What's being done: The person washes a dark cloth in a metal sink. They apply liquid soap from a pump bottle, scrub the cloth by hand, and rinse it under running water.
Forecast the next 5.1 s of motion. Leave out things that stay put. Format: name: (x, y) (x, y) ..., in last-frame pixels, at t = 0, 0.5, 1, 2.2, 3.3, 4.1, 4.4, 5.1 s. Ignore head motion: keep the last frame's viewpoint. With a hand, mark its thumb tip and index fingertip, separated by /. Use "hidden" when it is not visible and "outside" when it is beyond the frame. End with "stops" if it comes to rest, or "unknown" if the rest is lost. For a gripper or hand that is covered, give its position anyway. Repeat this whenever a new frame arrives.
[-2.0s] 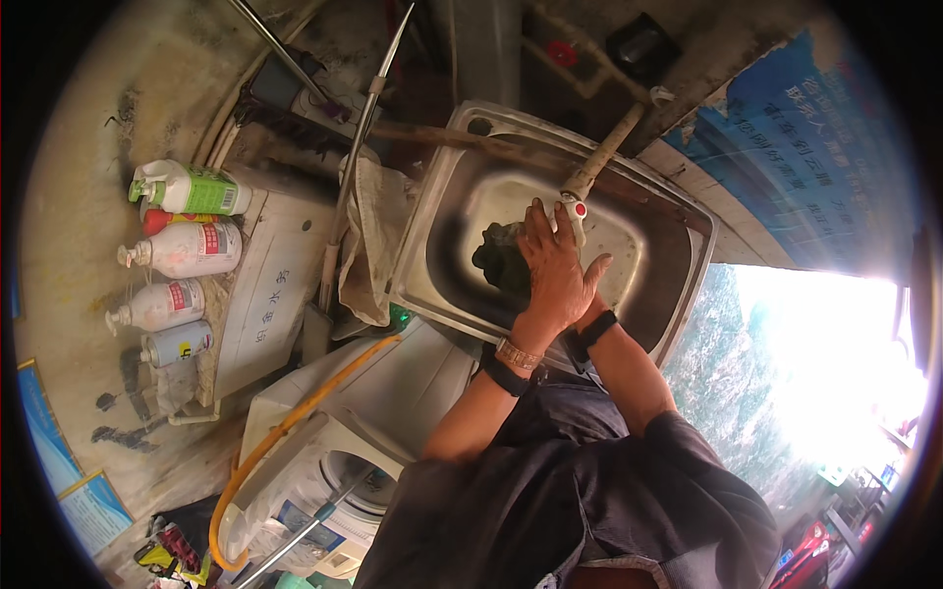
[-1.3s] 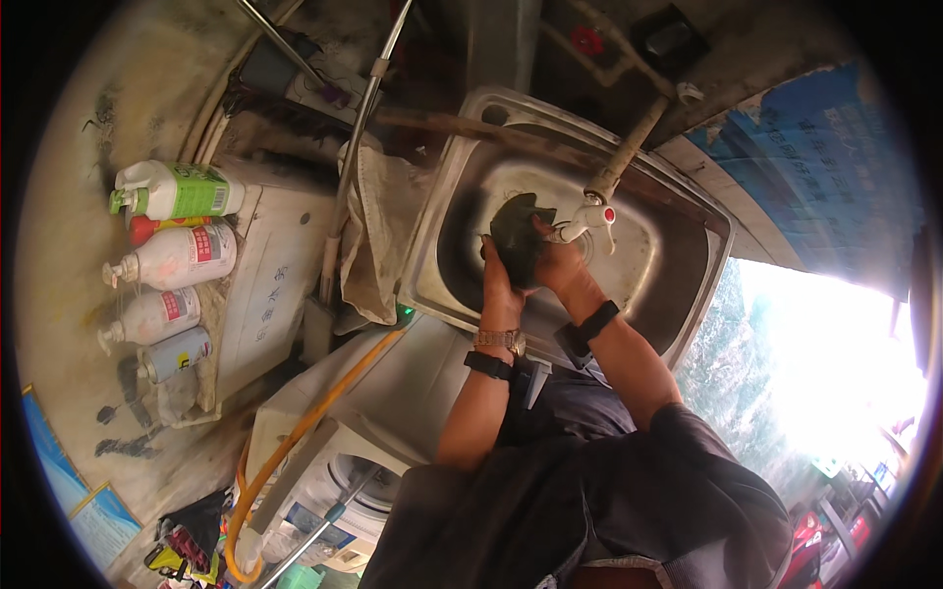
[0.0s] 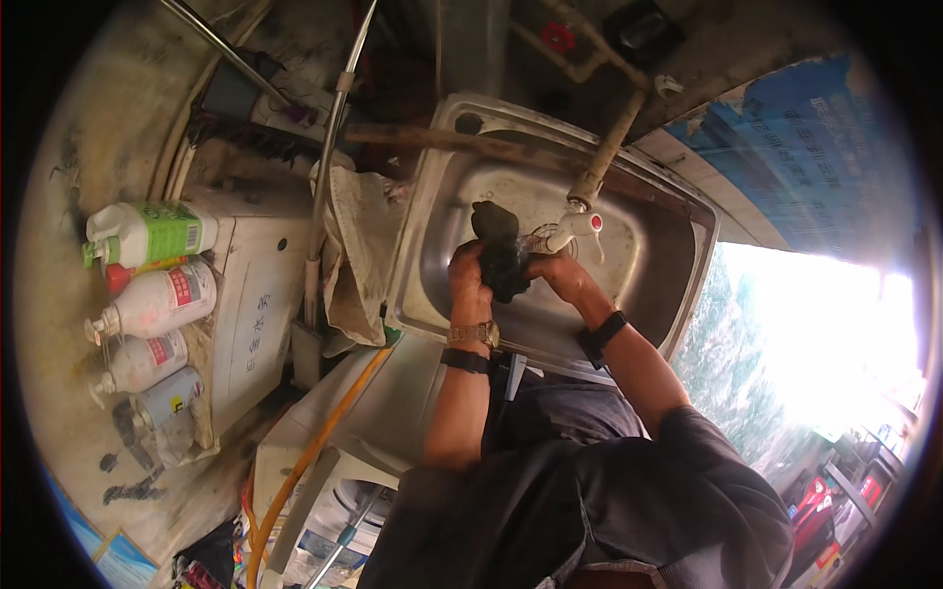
dark green cloth: (500, 250) (515, 268) (507, 259) (511, 251) (502, 250) (505, 271) (500, 268) (514, 266)
left hand: (478, 240)/(486, 236) (498, 227)/(513, 231) (476, 232)/(496, 229) (490, 235)/(497, 241) (460, 228)/(485, 225) (471, 227)/(488, 228) (471, 245)/(490, 242) (499, 248)/(506, 243)
right hand: (522, 265)/(516, 235) (527, 240)/(513, 236) (515, 264)/(510, 245) (519, 230)/(512, 229) (527, 237)/(521, 237) (502, 256)/(519, 239) (498, 259)/(502, 247) (531, 265)/(526, 260)

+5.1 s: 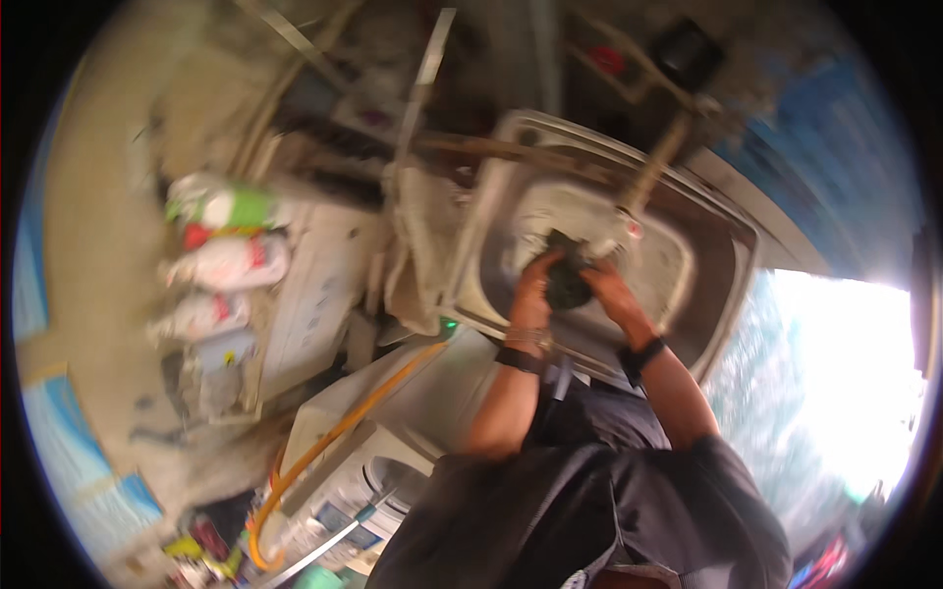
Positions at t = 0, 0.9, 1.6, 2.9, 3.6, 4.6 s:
dark green cloth: (566, 274) (614, 276) (623, 289) (306, 256) (302, 189) (304, 166)
left hand: (552, 255)/(560, 252) (598, 248)/(592, 252) (602, 264)/(605, 278) (286, 273)/(284, 245) (283, 210)/(279, 186) (294, 178)/(301, 153)
right hand: (583, 275)/(578, 271) (612, 245)/(609, 245) (615, 257)/(617, 250) (153, 49)/(199, 46) (193, 210)/(188, 177) (195, 203)/(200, 178)

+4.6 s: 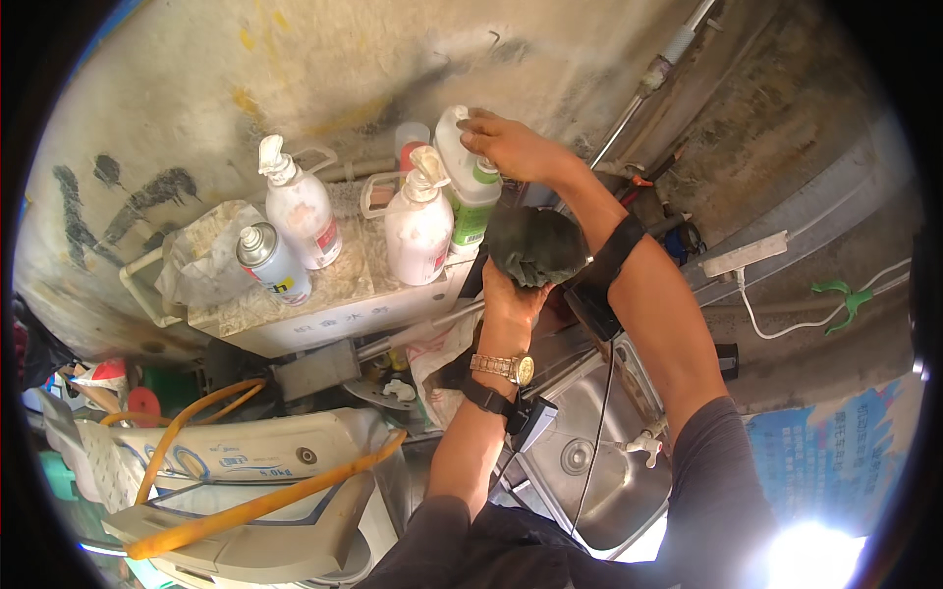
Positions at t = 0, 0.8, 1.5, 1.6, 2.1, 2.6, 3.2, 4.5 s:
dark green cloth: (535, 243) (531, 230) (534, 225) (534, 223) (535, 232) stops
left hand: (525, 243)/(536, 230) (513, 236)/(515, 218) (506, 227)/(518, 213) (503, 221)/(518, 209) (497, 226)/(520, 215) (491, 227)/(516, 217) (512, 219)/(525, 210) (517, 229)/(519, 215)
right hand: (460, 146)/(463, 130) (474, 148)/(456, 137) (477, 145)/(462, 132) (476, 150)/(460, 135) (482, 141)/(469, 130) (475, 140)/(463, 137) (471, 147)/(463, 140) (475, 127)/(478, 115)

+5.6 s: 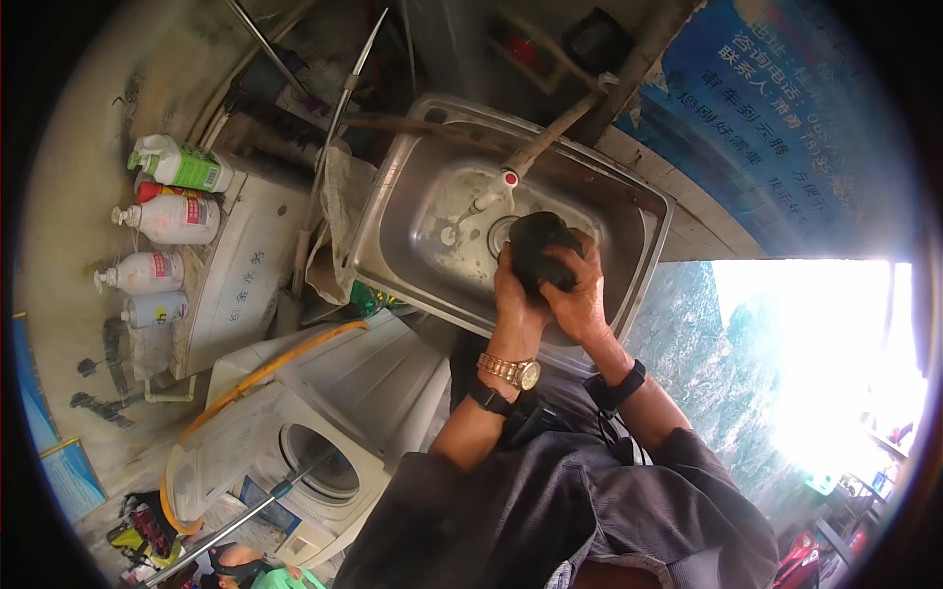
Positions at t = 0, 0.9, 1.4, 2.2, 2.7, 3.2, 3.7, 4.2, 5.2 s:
dark green cloth: (541, 250) (544, 257) (539, 261) (545, 252) (540, 273) (546, 266) (555, 282) (546, 281) (517, 267)
left hand: (502, 242)/(538, 228) (525, 257)/(540, 248) (521, 254)/(531, 255) (517, 247)/(538, 243) (518, 252)/(528, 251) (527, 254)/(532, 253) (550, 257)/(556, 260) (531, 247)/(537, 254) (523, 266)/(531, 254)
right hand: (543, 286)/(548, 255) (553, 226)/(558, 225) (532, 252)/(543, 249) (551, 241)/(558, 232) (549, 240)/(552, 242) (536, 257)/(541, 244) (553, 260)/(561, 253) (551, 251)/(558, 245) (497, 308)/(508, 295)

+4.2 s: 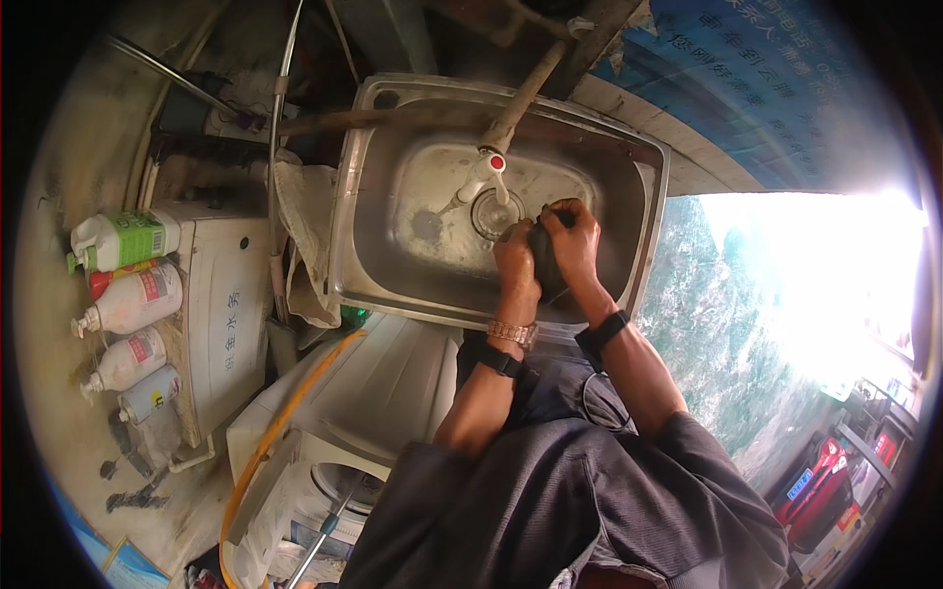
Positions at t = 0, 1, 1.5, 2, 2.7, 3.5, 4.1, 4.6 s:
dark green cloth: (547, 256) (515, 251) (499, 239) (515, 245) (525, 237) (523, 221) (512, 253) (561, 215)
left hand: (524, 223)/(532, 228) (521, 247)/(526, 231) (494, 239)/(508, 232) (505, 235)/(518, 227) (507, 245)/(511, 228) (494, 233)/(506, 229) (504, 223)/(514, 228) (481, 217)/(513, 214)
right hand: (547, 223)/(552, 215) (504, 302)/(513, 285) (506, 259)/(512, 242) (528, 229)/(535, 224) (562, 216)/(550, 218) (520, 227)/(539, 215) (505, 253)/(523, 248) (596, 210)/(593, 187)

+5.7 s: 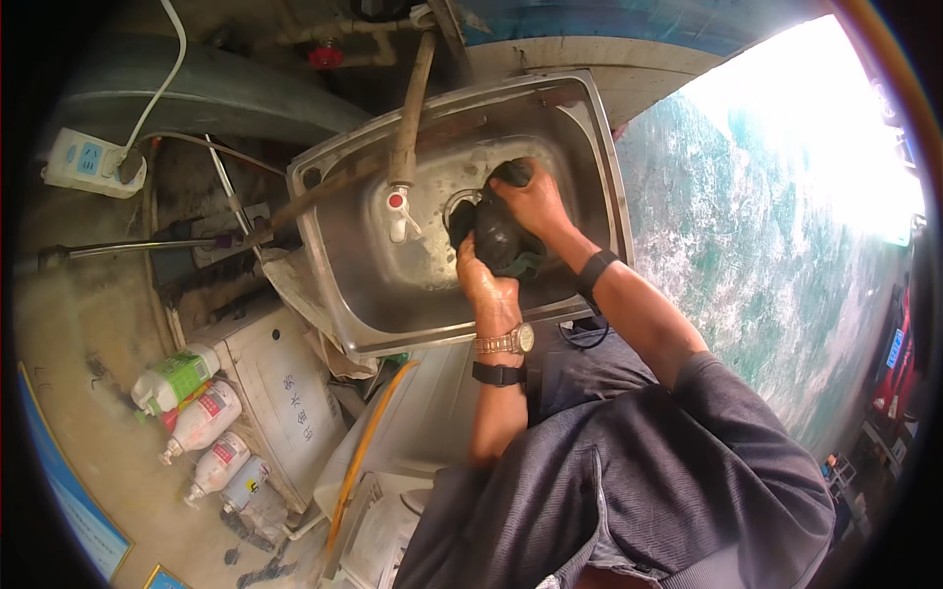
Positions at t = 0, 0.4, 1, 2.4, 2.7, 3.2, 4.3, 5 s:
dark green cloth: (497, 227) (486, 237) (477, 239) (512, 224) (504, 221) (475, 228) (510, 231) (510, 231)
left hand: (464, 231)/(476, 215) (459, 237)/(464, 222) (474, 241)/(478, 237) (473, 247)/(505, 249) (464, 228)/(483, 217) (473, 236)/(479, 235) (490, 225)/(494, 222) (502, 238)/(502, 231)
right hand: (500, 183)/(515, 174) (507, 211)/(495, 208) (477, 222)/(487, 204) (527, 186)/(512, 203) (519, 236)/(512, 216) (466, 231)/(482, 219) (509, 248)/(518, 232) (506, 218)/(521, 214)

